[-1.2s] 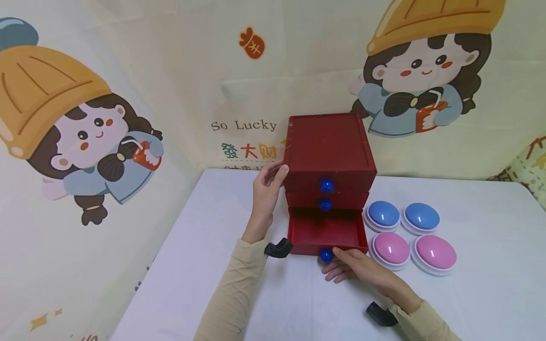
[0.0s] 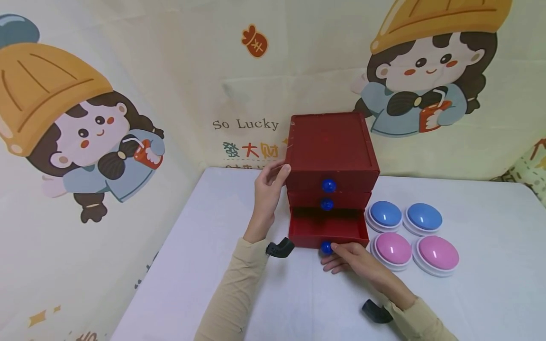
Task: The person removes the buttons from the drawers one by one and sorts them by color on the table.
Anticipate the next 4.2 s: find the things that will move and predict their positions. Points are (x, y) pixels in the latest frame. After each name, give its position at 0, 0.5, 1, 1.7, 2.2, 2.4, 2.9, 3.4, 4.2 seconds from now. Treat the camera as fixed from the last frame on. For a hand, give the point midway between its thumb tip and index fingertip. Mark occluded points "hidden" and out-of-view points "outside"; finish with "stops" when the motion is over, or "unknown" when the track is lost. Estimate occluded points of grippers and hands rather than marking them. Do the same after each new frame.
red drawer with blue knob: (328, 237) (328, 232) (327, 226) (327, 222) (327, 219) (327, 217) stops
right hand: (328, 254) (326, 249) (326, 242) (326, 235) (326, 231) (326, 230) (326, 226) stops

